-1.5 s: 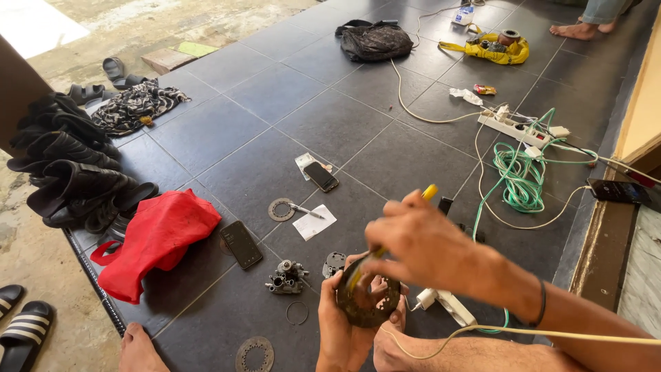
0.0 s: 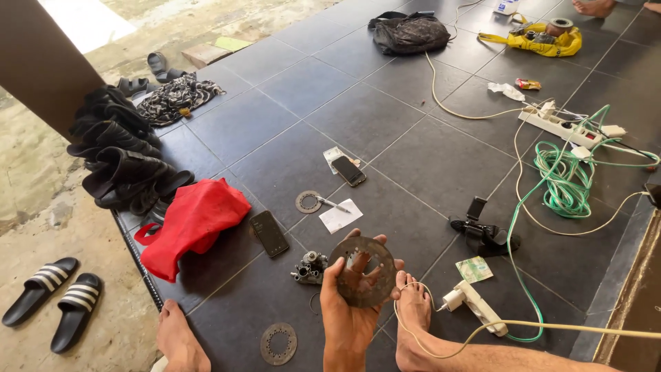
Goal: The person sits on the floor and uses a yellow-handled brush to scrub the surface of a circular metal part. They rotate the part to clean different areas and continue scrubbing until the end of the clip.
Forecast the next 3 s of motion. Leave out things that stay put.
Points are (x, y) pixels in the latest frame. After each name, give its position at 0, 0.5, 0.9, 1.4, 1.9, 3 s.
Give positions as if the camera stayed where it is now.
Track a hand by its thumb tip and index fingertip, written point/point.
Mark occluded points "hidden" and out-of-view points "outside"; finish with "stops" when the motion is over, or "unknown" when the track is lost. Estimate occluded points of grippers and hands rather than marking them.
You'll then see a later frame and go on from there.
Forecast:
round rusty metal disc: (362, 272) (345, 270) (347, 267) (294, 276) (289, 281) (303, 274)
yellow-handled brush: hidden (356, 313) (356, 313) (356, 313) (356, 313) (373, 204)
left hand: (343, 258)/(359, 232) (325, 258)/(340, 231) (324, 255)/(340, 229) (257, 272)/(287, 239) (251, 279)/(281, 240) (267, 273)/(299, 237)

